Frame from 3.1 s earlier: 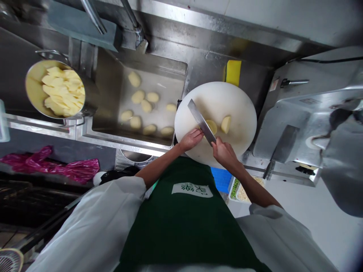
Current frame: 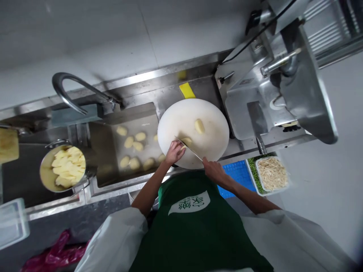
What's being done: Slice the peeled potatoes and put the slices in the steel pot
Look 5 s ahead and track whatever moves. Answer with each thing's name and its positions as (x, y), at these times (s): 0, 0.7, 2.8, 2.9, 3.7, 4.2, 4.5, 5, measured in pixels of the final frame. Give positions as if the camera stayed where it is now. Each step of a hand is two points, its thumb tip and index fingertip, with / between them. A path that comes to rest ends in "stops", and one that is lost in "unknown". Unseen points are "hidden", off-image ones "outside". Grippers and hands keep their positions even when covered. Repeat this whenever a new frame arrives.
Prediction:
steel cleaver: (192, 151) (198, 153) (223, 141) (222, 141) (204, 151) (202, 151) stops
peeled potato half: (200, 126) (200, 126) (204, 125) (200, 124) (192, 146) stops
left hand: (185, 150)/(186, 145) (196, 170)/(202, 164) (204, 131)/(208, 125) (199, 135)/(203, 130) (193, 147)/(195, 145) stops
right hand: (209, 168)/(206, 164) (217, 166)/(218, 163) (227, 156)/(228, 157) (227, 156)/(227, 158) (216, 170)/(216, 169) (216, 171)/(215, 169) (213, 168)/(212, 168) (213, 169)/(212, 168)

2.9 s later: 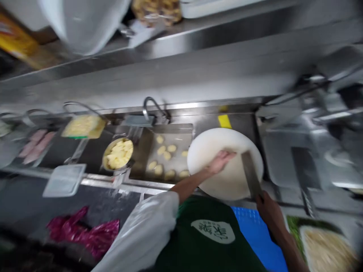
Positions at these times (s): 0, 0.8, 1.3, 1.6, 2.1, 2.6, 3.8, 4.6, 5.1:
steel cleaver: (251, 176) (228, 179) (226, 179) (224, 176) (225, 178) (223, 177) (223, 179) (223, 181) (220, 177)
peeled potato half: (230, 152) (219, 170) (217, 170) (217, 170) (216, 170) (216, 169) stops
left hand: (227, 162)/(232, 159) (218, 171)/(220, 170) (218, 171)/(219, 170) (218, 171)/(219, 170) (217, 172)/(219, 170) (216, 172)/(219, 171) (213, 173)/(217, 171) stops
right hand: (255, 195)/(255, 197) (240, 205)/(239, 204) (239, 206)/(238, 204) (235, 202)/(235, 202) (235, 202)/(235, 202) (232, 201)/(233, 202) (232, 202)/(234, 204) (232, 201)/(233, 204) (229, 199)/(231, 202)

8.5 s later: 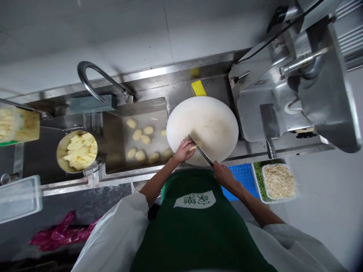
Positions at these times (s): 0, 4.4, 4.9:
steel cleaver: (201, 151) hidden (209, 144)

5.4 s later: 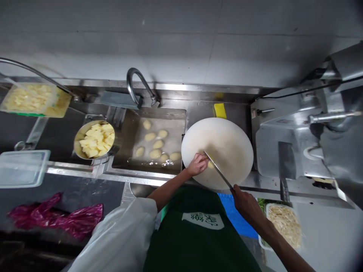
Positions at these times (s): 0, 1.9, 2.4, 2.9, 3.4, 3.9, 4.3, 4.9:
steel cleaver: (219, 172) hidden hidden (232, 172) (227, 170) (229, 172) (228, 169) (224, 168)
peeled potato, trimmed to a half: (209, 163) (212, 169) (212, 169) (212, 169) (217, 163) (219, 165) (219, 165) (216, 167)
oblong peeled potato half: hidden (227, 154) (229, 146) (213, 137) (216, 137) stops
left hand: (207, 163)/(208, 163) (224, 155)/(227, 153) (231, 150)/(229, 146) (213, 138)/(212, 137) (218, 167)/(219, 160) (219, 162)/(218, 163) stops

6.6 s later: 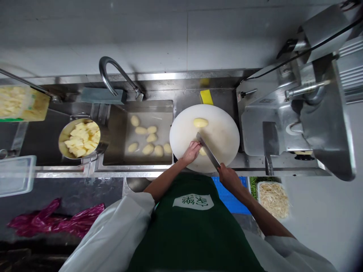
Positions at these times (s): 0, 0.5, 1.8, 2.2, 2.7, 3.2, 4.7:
steel cleaver: (209, 152) (210, 154) (209, 155) (209, 155) (206, 155) (206, 155) (223, 156)
peeled potato, trimmed to a half: (202, 150) (203, 151) (202, 150) (203, 149) (202, 146) (203, 146) (218, 148)
left hand: (201, 148)/(204, 147) (200, 149)/(203, 147) (199, 150)/(203, 147) (199, 151)/(203, 147) (199, 151)/(202, 148) (199, 152)/(201, 149) (211, 158)/(218, 150)
right hand: (219, 169)/(220, 171) (220, 170)/(221, 171) (218, 171)/(220, 172) (219, 171)/(220, 173) (217, 171)/(218, 173) (217, 171)/(218, 173) (230, 174)/(234, 173)

